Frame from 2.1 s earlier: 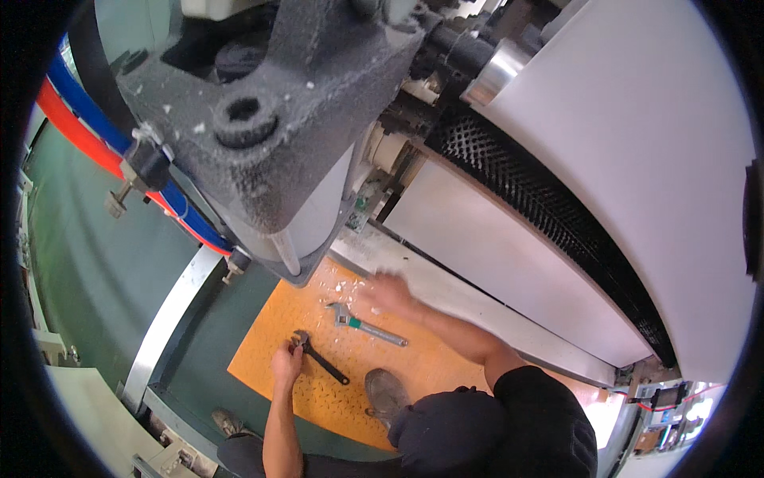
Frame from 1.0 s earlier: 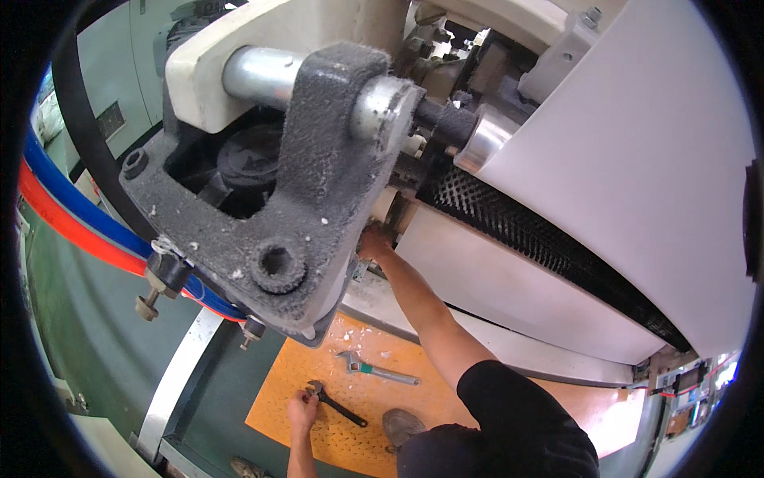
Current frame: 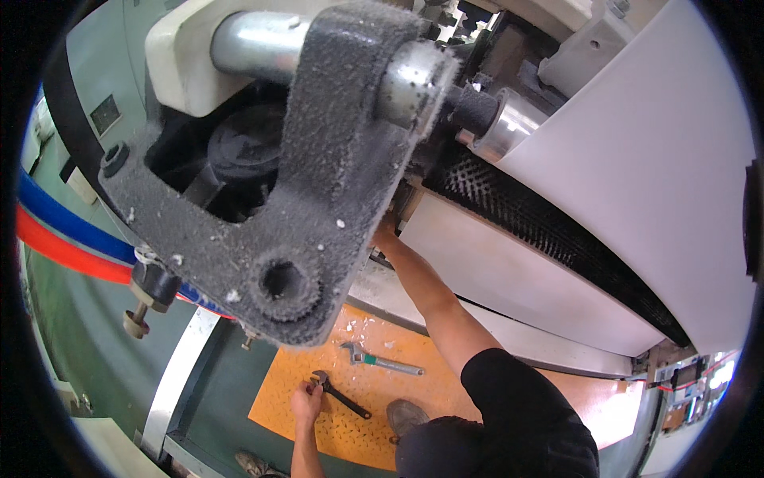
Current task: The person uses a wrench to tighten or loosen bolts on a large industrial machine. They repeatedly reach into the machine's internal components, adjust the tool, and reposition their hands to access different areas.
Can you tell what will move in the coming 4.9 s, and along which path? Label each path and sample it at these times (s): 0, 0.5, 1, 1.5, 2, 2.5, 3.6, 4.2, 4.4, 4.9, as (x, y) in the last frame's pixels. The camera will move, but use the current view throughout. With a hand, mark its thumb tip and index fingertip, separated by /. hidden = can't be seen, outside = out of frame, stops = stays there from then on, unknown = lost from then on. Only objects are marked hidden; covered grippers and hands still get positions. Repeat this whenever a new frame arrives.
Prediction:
right hand: (366, 243)/(369, 223) (363, 246)/(366, 227) (369, 247)/(373, 232) (369, 245)/(374, 224) (357, 245)/(367, 214) (357, 246)/(366, 225) (351, 236)/(359, 224) (355, 233)/(362, 224) (354, 234)/(364, 217) (351, 247)/(366, 221)

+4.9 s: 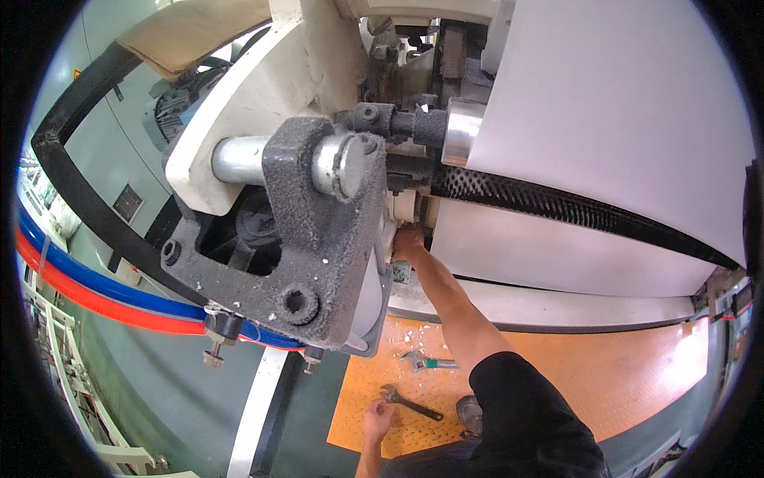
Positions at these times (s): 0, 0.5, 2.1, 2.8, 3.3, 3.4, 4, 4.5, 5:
left hand: (392, 407)/(384, 403) (394, 406)/(386, 405) (391, 402)/(389, 399) (396, 420)/(392, 414) (398, 477)/(393, 477) outside outside (616, 452)/(610, 453) (666, 415)/(661, 417)
right hand: (394, 263)/(403, 235) (396, 261)/(403, 239) (400, 312)/(397, 293) (432, 399)/(433, 393) (542, 423)/(545, 415) (574, 428)/(575, 421) (620, 458)/(615, 458) unknown

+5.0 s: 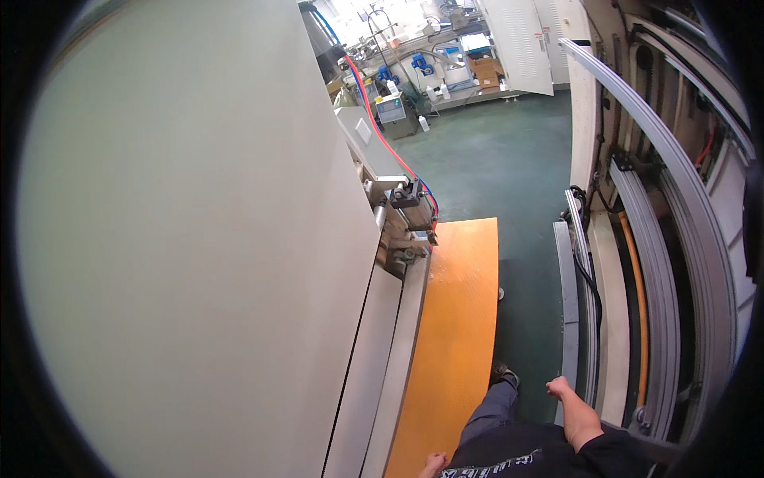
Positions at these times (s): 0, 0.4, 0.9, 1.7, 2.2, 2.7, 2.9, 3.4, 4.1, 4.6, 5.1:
left hand: (446, 448)/(446, 451) (439, 372)/(441, 375) (465, 376)/(469, 380) (489, 320)/(493, 324) (485, 361)/(484, 366) (492, 477)/(479, 464) outside outside outside outside outside
right hand: (548, 385)/(550, 389) (541, 309)/(545, 310) (509, 260)/(512, 261) (496, 245)/(496, 246) (473, 324)/(477, 325) outside (463, 464)/(458, 458) outside outside outside outside

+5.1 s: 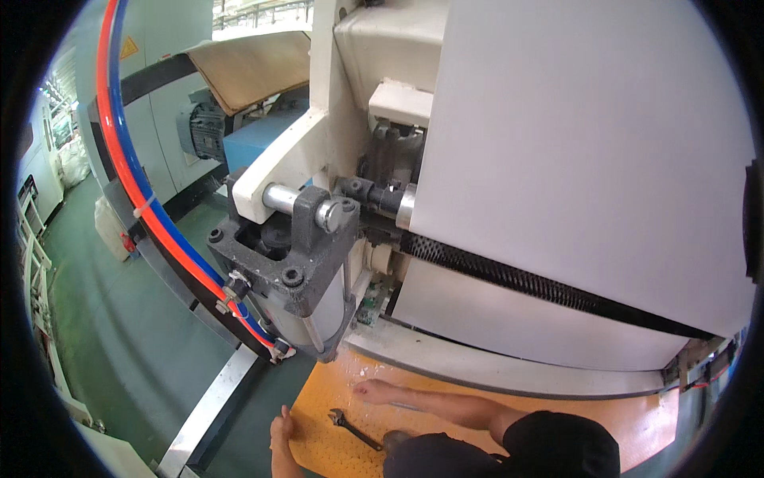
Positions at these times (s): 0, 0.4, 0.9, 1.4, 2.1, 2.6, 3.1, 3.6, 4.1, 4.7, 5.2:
black adjustable wrench: (356, 431) (356, 431) (356, 431) (356, 431) (356, 431) (356, 431) (356, 431) (356, 431) (356, 431) (370, 399) (368, 346)
left hand: (285, 407)/(285, 418) (286, 408)/(287, 419) (286, 408)/(286, 420) (285, 409)/(286, 421) (288, 410)/(289, 420) (290, 414)/(290, 424) (294, 413)/(291, 424) (299, 416)/(290, 424) (294, 416)/(288, 425) stops
right hand: (355, 396)/(357, 394) (352, 423)/(354, 422) (354, 432)/(355, 433) (354, 437)/(356, 437) (372, 303)/(372, 294) (365, 306)/(376, 283) (371, 301)/(381, 282) (367, 306)/(376, 291) (361, 402)/(370, 396) (356, 392)/(358, 395) (364, 323)/(363, 334)

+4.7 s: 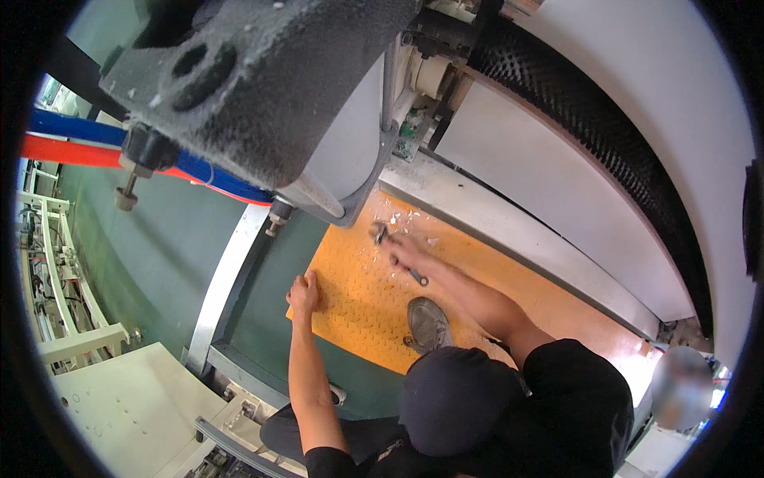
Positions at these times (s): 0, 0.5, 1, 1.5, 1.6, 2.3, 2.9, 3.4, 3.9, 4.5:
black adjustable wrench: (400, 256) (404, 184) (398, 181) (400, 161) (403, 157) (410, 179) (385, 266) (397, 284) stops
right hand: (385, 245)/(386, 248) (401, 156)/(399, 169) (400, 158)/(396, 166) (392, 158)/(384, 167) (395, 154)/(385, 164) (401, 153)/(400, 165) (373, 267)/(382, 261) (410, 147)/(422, 126) (409, 136)/(420, 116) (408, 134)/(422, 109)

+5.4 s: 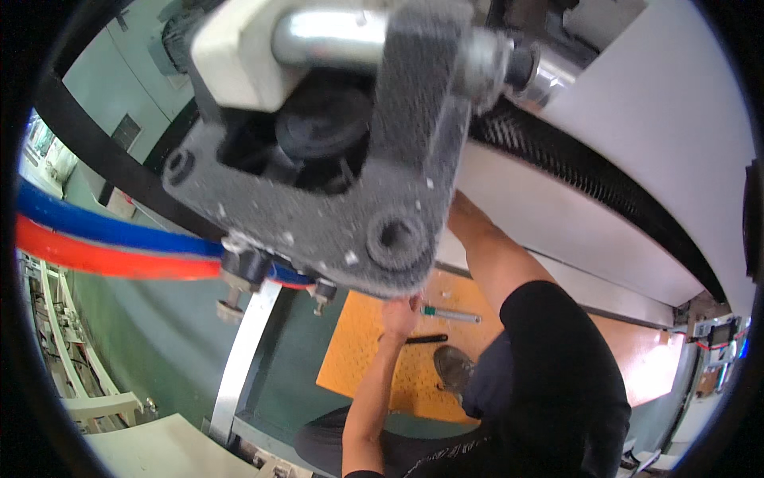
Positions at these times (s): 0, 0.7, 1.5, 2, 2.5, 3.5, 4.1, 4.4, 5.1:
left hand: (414, 298)/(410, 292) (398, 220)/(394, 215) (408, 216)/(396, 222) (410, 215)/(400, 218) (402, 216)/(394, 222) (411, 215)/(410, 217) (412, 215)/(401, 219) (401, 219)/(383, 214) (335, 324)/(322, 323)
right hand: (407, 202)/(415, 180) (406, 204)/(406, 184) (403, 200)/(406, 186) (403, 201)/(408, 187) (400, 198)/(406, 186) (415, 200)/(424, 184) (406, 202)/(414, 182) (394, 202)/(401, 183) (459, 316)/(458, 307)

